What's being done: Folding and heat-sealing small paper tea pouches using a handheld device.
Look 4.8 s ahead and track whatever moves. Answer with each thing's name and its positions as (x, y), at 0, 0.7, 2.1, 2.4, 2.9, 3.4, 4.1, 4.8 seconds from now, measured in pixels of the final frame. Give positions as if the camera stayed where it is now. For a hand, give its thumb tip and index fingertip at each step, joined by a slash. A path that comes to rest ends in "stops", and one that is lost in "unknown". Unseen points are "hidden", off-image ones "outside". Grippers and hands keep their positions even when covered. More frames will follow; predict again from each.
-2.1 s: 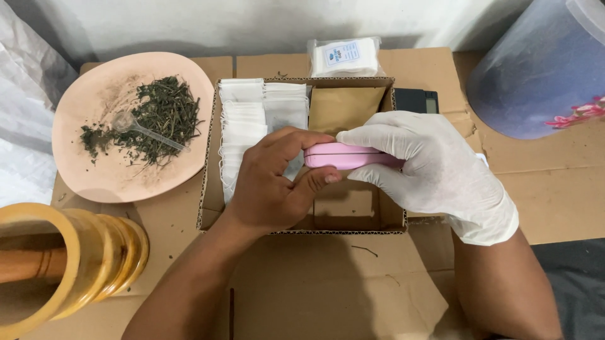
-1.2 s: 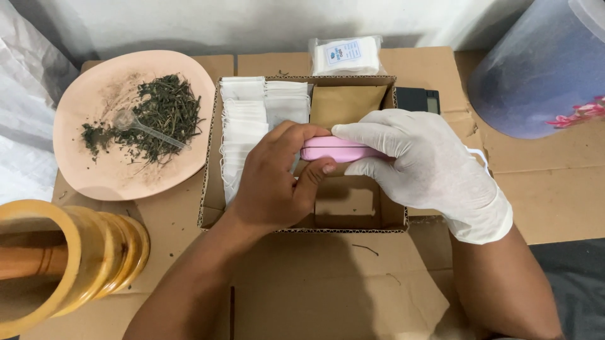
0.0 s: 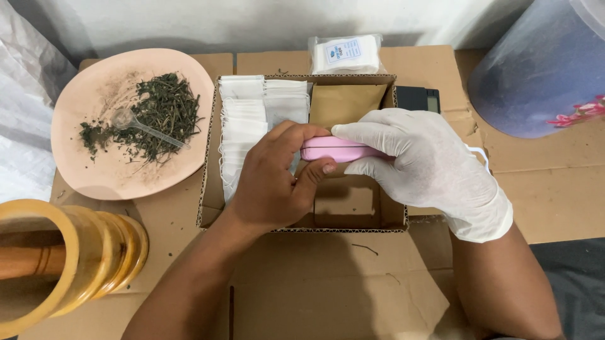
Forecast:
pink handheld heat sealer: (348, 149) (348, 150) (351, 150) (352, 147) (365, 142) (365, 142) (363, 147) (359, 150)
brown kraft paper pouch: (337, 168) (338, 168) (328, 169) (329, 165) (325, 160) (323, 157) (322, 163) (324, 164)
left hand: (330, 159)/(326, 133) (331, 160)/(326, 134) (345, 178)/(326, 125) (318, 159)/(311, 118) (317, 153)/(309, 119) (332, 163)/(316, 118) (339, 171)/(325, 127) (341, 166)/(328, 139)
right hand: (347, 162)/(338, 130) (348, 161)/(337, 132) (353, 163)/(338, 132) (356, 162)/(340, 119) (367, 159)/(351, 118) (365, 152)/(349, 125) (366, 157)/(348, 131) (360, 160)/(345, 137)

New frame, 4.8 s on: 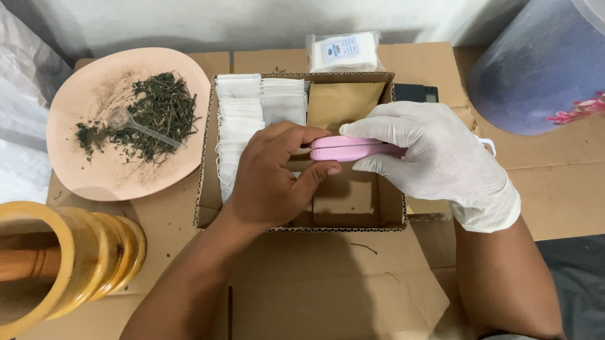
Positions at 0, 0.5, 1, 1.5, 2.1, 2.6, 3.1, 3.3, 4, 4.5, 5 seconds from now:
pink handheld heat sealer: (357, 148) (357, 149) (355, 151) (364, 144) (371, 135) (371, 141) (387, 147) (389, 156) (391, 159) (386, 156) (389, 174)
brown kraft paper pouch: (321, 162) (320, 164) (317, 165) (323, 155) (324, 154) (322, 152) (334, 158) (344, 168) (344, 170) (339, 166) (339, 180)
left hand: (339, 165)/(326, 137) (338, 167)/(327, 139) (336, 167)/(327, 141) (315, 159)/(313, 113) (314, 144)/(313, 135) (312, 139)/(313, 142) (323, 147)/(326, 149) (335, 164)/(339, 159) (334, 166)/(337, 159) (326, 160)/(328, 154) (324, 179)/(327, 174)
right hand: (358, 158)/(343, 135) (358, 159)/(344, 136) (354, 164)/(342, 135) (367, 164)/(347, 114) (369, 159)/(351, 109) (373, 162)/(337, 120) (398, 170)/(351, 131) (407, 177)/(364, 157) (395, 168)/(411, 175) (383, 169)/(349, 151) (368, 193)/(377, 188)

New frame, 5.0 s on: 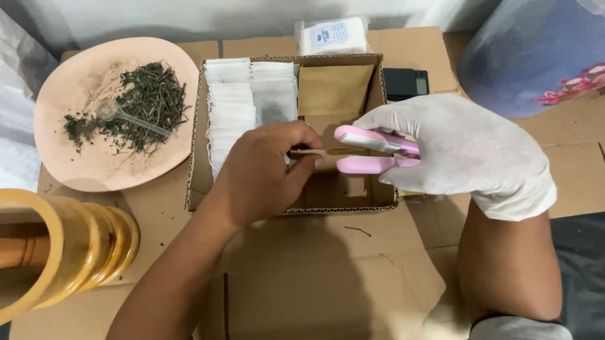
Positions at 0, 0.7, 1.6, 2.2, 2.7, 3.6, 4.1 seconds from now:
pink handheld heat sealer: (378, 151) (390, 128) (368, 146) (372, 144) (371, 147) (386, 145) (414, 159)
brown kraft paper pouch: (329, 161) (330, 161) (325, 159) (329, 162) (328, 162) (331, 160) (343, 170)
left hand: (314, 159)/(317, 155) (313, 154)/(313, 151) (317, 147)/(317, 147) (322, 151)/(323, 148) (322, 148)/(321, 152) (319, 149)/(318, 150) (330, 159)/(331, 161)
right hand: (358, 171)/(367, 166) (383, 150)/(381, 122) (369, 158)/(362, 162) (350, 156)/(370, 161) (347, 157)/(359, 162) (401, 161)/(377, 150) (430, 178)/(383, 145)

